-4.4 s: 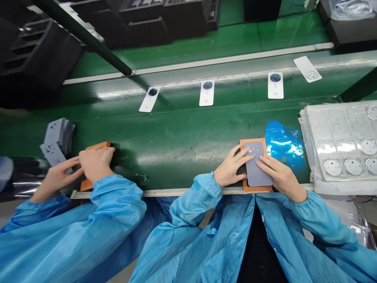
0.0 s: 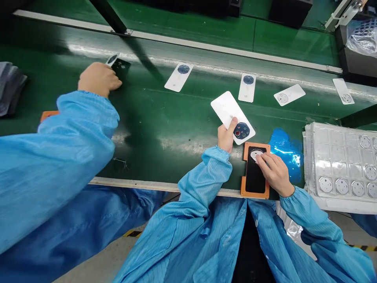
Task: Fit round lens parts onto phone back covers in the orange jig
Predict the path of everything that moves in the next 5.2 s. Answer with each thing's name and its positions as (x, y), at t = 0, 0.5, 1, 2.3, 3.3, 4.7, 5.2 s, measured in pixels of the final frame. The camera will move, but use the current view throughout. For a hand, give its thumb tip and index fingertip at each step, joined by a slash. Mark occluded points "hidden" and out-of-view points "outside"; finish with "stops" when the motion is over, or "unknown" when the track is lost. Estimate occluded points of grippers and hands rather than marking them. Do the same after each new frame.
white phone back cover with grey inside: (233, 117) (232, 117) (233, 118) (254, 149) (247, 141) (254, 169) (254, 171)
left hand: (236, 117)/(239, 118) (236, 118)/(239, 119) (236, 118)/(240, 120) (260, 152)/(261, 146) (252, 145)/(251, 138) (247, 167)/(253, 161) (245, 175)/(251, 166)
right hand: (259, 163)/(255, 157) (254, 159)/(255, 156) (252, 162)/(255, 155) (274, 149)/(270, 150) (280, 146)/(278, 149) (263, 167)/(257, 158) (264, 176)/(259, 161)

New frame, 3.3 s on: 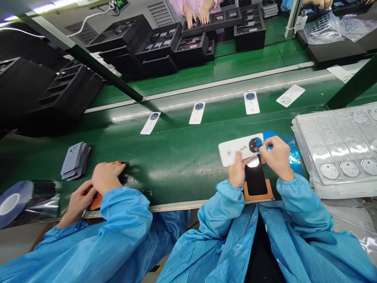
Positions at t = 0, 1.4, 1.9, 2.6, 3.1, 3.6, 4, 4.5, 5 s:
white phone back cover with grey inside: (240, 149) (256, 172) (256, 173) (278, 170) (288, 171) (285, 153) (263, 133) (261, 98) (261, 98)
white phone back cover with grey inside: (252, 103) (252, 103) (252, 103) (252, 103) (252, 103) (252, 103) (252, 103) (274, 92) (278, 89)
left hand: (238, 151)/(241, 145) (247, 172)/(251, 166) (247, 180)/(251, 171) (260, 175)/(259, 169) (268, 177)/(268, 177) (263, 163)/(257, 170) (248, 147)/(246, 150) (242, 138)/(241, 139) (237, 137)/(234, 131)
right hand: (268, 146)/(268, 148) (261, 169)/(254, 161) (265, 178)/(255, 164) (288, 170)/(275, 158) (292, 163)/(272, 161) (266, 164)/(268, 158) (249, 148)/(254, 140) (259, 106)/(263, 105) (273, 96)/(276, 95)

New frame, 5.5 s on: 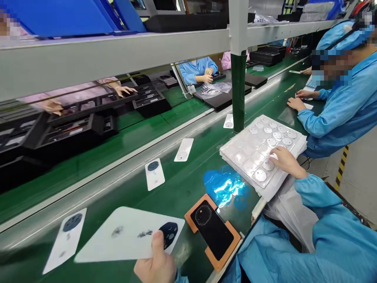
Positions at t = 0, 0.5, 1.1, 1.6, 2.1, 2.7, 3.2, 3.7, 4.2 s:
white phone back cover with grey inside: (130, 234) (121, 270) (120, 275) (120, 278) (158, 238) (174, 241) (176, 242) (177, 238) (157, 240)
round lens part: (260, 175) (260, 176) (199, 217) (201, 215) (192, 224) stops
blue protective film: hidden hidden hidden hidden hidden hidden hidden (191, 211) (233, 181)
left hand: (160, 228)/(156, 230) (153, 247)/(135, 252) (146, 260)/(150, 250) (144, 265)/(155, 252) (173, 244)/(179, 228) (186, 239)/(192, 221) (188, 240)/(190, 222) (189, 236)/(191, 221) (160, 243)/(171, 225)
right hand: (268, 158)/(266, 157) (262, 179)/(261, 170) (209, 209)/(204, 212) (211, 220)/(202, 225) (192, 230)/(189, 231) (190, 222)/(189, 224) (193, 222)/(189, 223) (192, 217)/(189, 222) (234, 175)/(234, 176)

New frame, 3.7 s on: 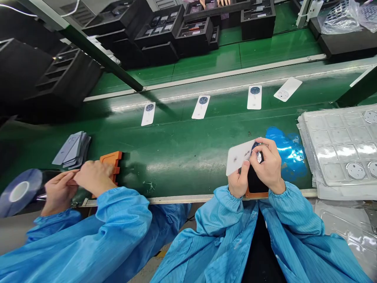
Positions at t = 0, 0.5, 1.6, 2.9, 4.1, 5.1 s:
white phone back cover with grey inside: (242, 157) (229, 147) (258, 168) (261, 170) (273, 124) (271, 98)
white phone back cover with grey inside: (254, 97) (254, 97) (254, 97) (254, 97) (254, 97) (296, 83)
blue protective film: (256, 148) (289, 153) hidden hidden hidden hidden
left hand: (245, 163)/(248, 154) (227, 151)/(233, 145) (248, 167)/(254, 162) (249, 175)/(251, 158) (255, 135)/(251, 141) (245, 126)/(247, 127)
right hand: (254, 153)/(252, 154) (295, 149)/(294, 150) (268, 165)/(257, 161) (271, 177)/(260, 170) (257, 134)/(262, 128) (302, 82)/(307, 87)

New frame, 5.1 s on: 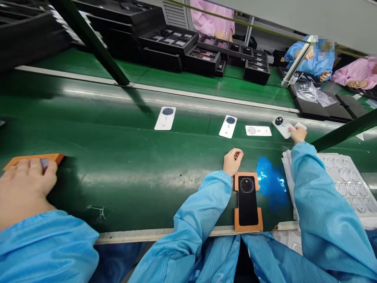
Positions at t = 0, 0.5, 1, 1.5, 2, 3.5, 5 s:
white phone back cover with grey inside: (284, 127) (289, 178) (260, 174) (246, 176) (246, 177) (225, 180) (271, 192)
round lens part: hidden hidden (325, 204) (328, 197) (311, 191) (248, 184) (262, 191)
left hand: (241, 152)/(242, 153) (256, 180)/(257, 179) (241, 176)/(234, 171) (232, 178)/(224, 173) (232, 178)/(224, 173) (226, 178)/(222, 174) unknown
right hand: (288, 127)/(290, 131) (312, 189)/(308, 183) (318, 208)/(321, 200) (330, 196)/(328, 193) (315, 192)/(308, 187) (250, 189)/(248, 178) (255, 184)/(252, 186)

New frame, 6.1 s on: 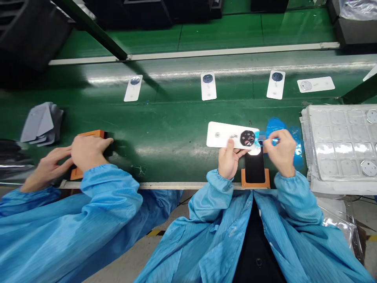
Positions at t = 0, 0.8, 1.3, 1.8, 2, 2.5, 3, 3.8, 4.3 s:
white phone back cover with grey inside: (233, 136) (259, 160) (258, 160) (256, 162) stops
left hand: (233, 139)/(239, 134) (249, 158)/(258, 150) (247, 157)/(255, 151) (246, 160)/(253, 152) (247, 163)/(253, 155) (247, 167)/(252, 158) (245, 167)/(251, 155) (255, 145)/(251, 141) (254, 142)/(253, 138)
right hand: (272, 140)/(272, 142) (270, 161)/(259, 150) (267, 157)/(258, 151) (264, 160)/(255, 149) (265, 163)/(255, 150) (264, 167)/(255, 152) stops

